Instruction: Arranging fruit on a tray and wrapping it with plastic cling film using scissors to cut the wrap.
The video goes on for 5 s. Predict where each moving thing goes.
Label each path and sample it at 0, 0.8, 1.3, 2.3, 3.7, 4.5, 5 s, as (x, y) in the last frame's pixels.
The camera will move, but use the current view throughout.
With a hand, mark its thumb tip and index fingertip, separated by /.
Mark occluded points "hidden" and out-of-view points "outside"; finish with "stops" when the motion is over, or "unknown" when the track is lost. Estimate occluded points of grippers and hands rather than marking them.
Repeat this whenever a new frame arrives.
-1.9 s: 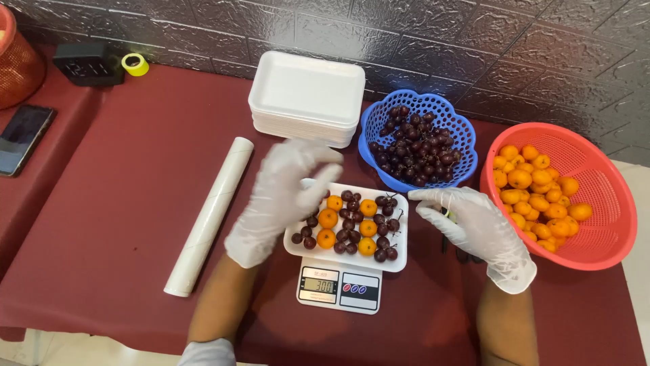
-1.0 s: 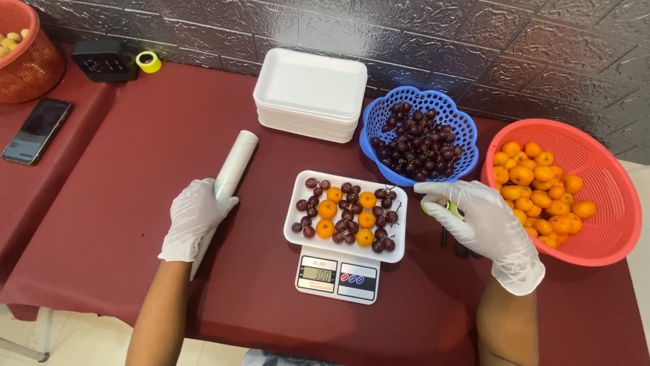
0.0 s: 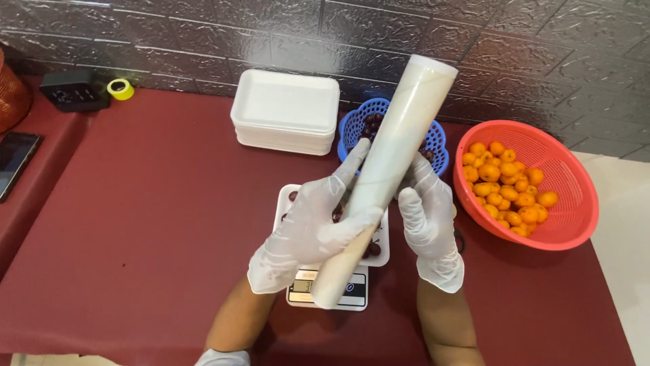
roll of plastic cling film: (378, 185) (355, 223) (342, 233) (339, 234) (339, 241) stops
left hand: (373, 219)/(363, 148) (357, 185)/(345, 147) (334, 158)/(336, 170) (329, 164)/(320, 189) (314, 155)/(315, 196) (324, 162)/(316, 195) (302, 153)/(313, 198)
right hand: (409, 192)/(394, 149) (352, 217)/(357, 187) (335, 225)/(342, 193) (330, 231)/(334, 199) (333, 233)/(342, 203) stops

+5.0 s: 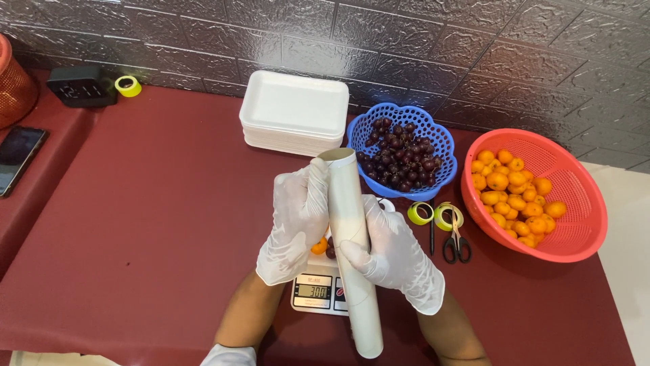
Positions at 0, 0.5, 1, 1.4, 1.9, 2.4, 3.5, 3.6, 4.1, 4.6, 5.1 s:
roll of plastic cling film: (352, 252) (354, 254) (358, 254) (362, 254) (365, 253) (369, 251) (369, 248) (370, 250) (368, 249) (372, 250) (376, 250)
left hand: (315, 161)/(323, 206) (339, 168)/(331, 199) (330, 165)/(335, 196) (366, 191)/(358, 174) (373, 192)/(370, 159) (380, 222)/(366, 157) (382, 219)/(375, 141) (382, 218)/(375, 141) (384, 214)/(374, 149) (383, 217)/(374, 150) (382, 236)/(378, 150)
right hand: (340, 243)/(351, 212) (344, 241)/(352, 213) (354, 239)/(349, 200) (363, 241)/(356, 188) (366, 240)/(356, 181) (366, 237)/(358, 181) (371, 228)/(358, 189) (370, 230)/(356, 202) (371, 234)/(358, 186) (375, 233)/(359, 180) (381, 233)/(360, 198)

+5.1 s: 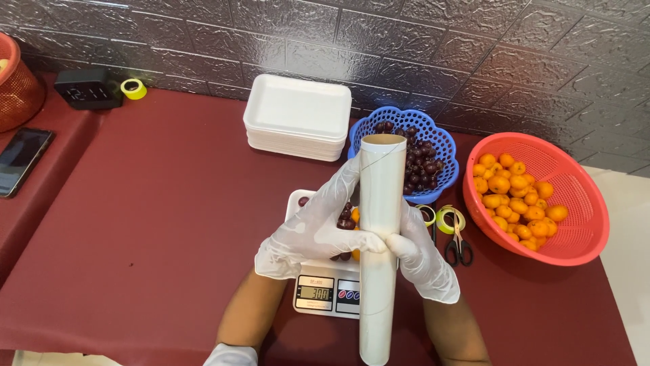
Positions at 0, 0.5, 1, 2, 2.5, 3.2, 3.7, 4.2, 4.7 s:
roll of plastic cling film: (378, 250) (381, 239) (381, 241) (398, 243) (362, 250) (369, 260) (367, 252) (361, 256) (352, 267)
left hand: (385, 236)/(380, 151) (402, 263)/(387, 146) (395, 257)/(390, 155) (393, 238)/(393, 158) (374, 219)/(375, 180) (411, 241)/(397, 184) (417, 242)/(399, 182) (407, 223)/(400, 184) (401, 218)/(396, 194)
right hand: (383, 233)/(363, 199) (389, 227)/(374, 172) (398, 230)/(374, 183) (421, 234)/(385, 201) (382, 237)/(366, 243) (426, 209)/(435, 206) (436, 199)/(430, 208) (429, 197)/(429, 212) (422, 195)/(426, 213)

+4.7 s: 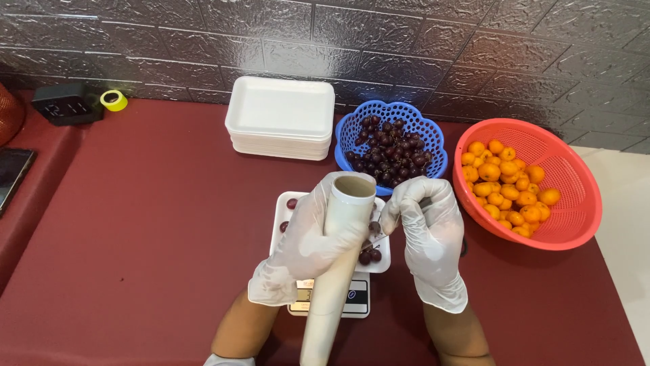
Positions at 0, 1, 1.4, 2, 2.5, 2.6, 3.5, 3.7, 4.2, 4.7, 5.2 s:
roll of plastic cling film: (334, 270) (333, 267) (325, 264) (307, 270) (297, 266) (296, 269) (288, 260) (285, 261) (283, 260) (280, 252) (279, 254)
left hand: (381, 218)/(376, 192) (327, 210)/(332, 181) (297, 196)/(308, 178) (276, 194)/(297, 174) (252, 193)/(273, 173) (254, 194)/(275, 174) (226, 184)/(250, 166) (221, 188)/(247, 166) (220, 183)/(248, 164) (203, 185)/(230, 162) (205, 184)/(231, 162)
right hand: (400, 193)/(406, 210) (354, 210)/(341, 203) (332, 223)/(329, 226) (328, 232)/(317, 224) (319, 252)/(317, 245) (319, 251)/(315, 245) (311, 262)/(306, 241) (310, 260)/(306, 250) (315, 253)/(309, 253) (312, 260)/(308, 249) (318, 253)/(315, 252)

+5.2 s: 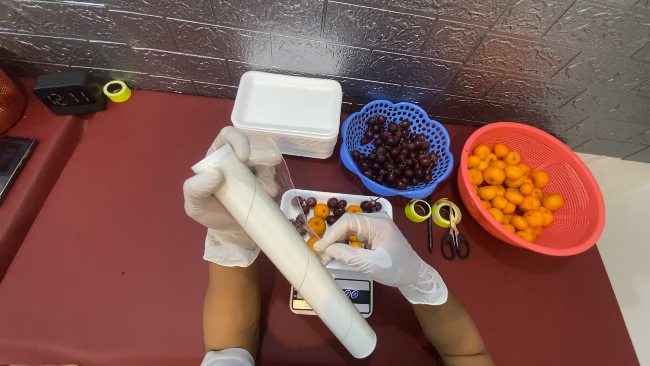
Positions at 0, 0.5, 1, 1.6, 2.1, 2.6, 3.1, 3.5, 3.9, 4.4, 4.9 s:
roll of plastic cling film: (287, 252) (284, 247) (273, 249) (281, 246) (269, 241) (269, 244) (269, 241) (264, 236) (264, 238) (263, 238) (252, 234)
left hand: (216, 180)/(242, 158) (200, 179)/(225, 153) (190, 181)/(213, 156) (191, 175)/(214, 151) (173, 182)/(197, 156) (179, 173)/(202, 154) (166, 174)/(190, 155) (158, 176)/(184, 154) (162, 171)/(185, 152) (164, 170)/(187, 151) (145, 177)/(171, 152)
right hand: (325, 252)/(322, 252) (324, 259)/(315, 240) (322, 258)/(320, 253) (327, 253)/(323, 248) (323, 260)/(318, 251) (325, 252)/(322, 252) (326, 267)/(319, 259) (321, 257)/(318, 248) (319, 255)/(318, 249) (320, 260)/(317, 257) (319, 265)/(316, 254)

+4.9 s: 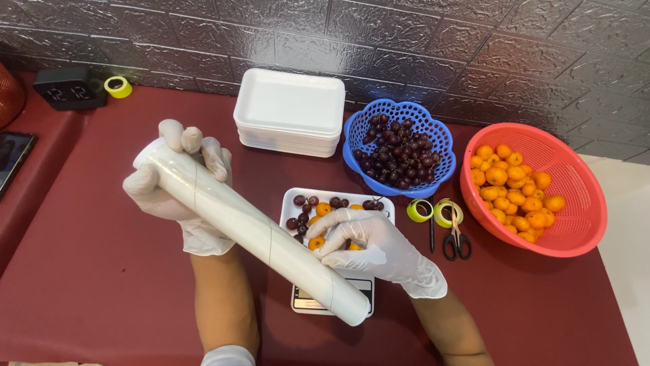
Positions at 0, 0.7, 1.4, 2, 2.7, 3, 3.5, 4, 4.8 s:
roll of plastic cling film: (255, 233) (258, 230) (246, 225) (250, 224) (250, 224) (248, 223) (241, 219) (241, 217) (230, 214)
left hand: (148, 174)/(175, 149) (154, 168)/(178, 146) (140, 172)/(161, 149) (141, 169)/(168, 147) (140, 166)/(165, 147) (136, 167)/(162, 147) (127, 170)/(153, 150) (126, 169)/(153, 147) (130, 166)/(150, 144)
right hand: (322, 264)/(319, 253) (326, 256)/(327, 254) (327, 263)/(317, 249) (331, 253)/(327, 252) (334, 249)/(328, 252) (335, 249)/(328, 248) (333, 253)/(330, 250) (338, 245)/(333, 247) (337, 249)/(329, 246)

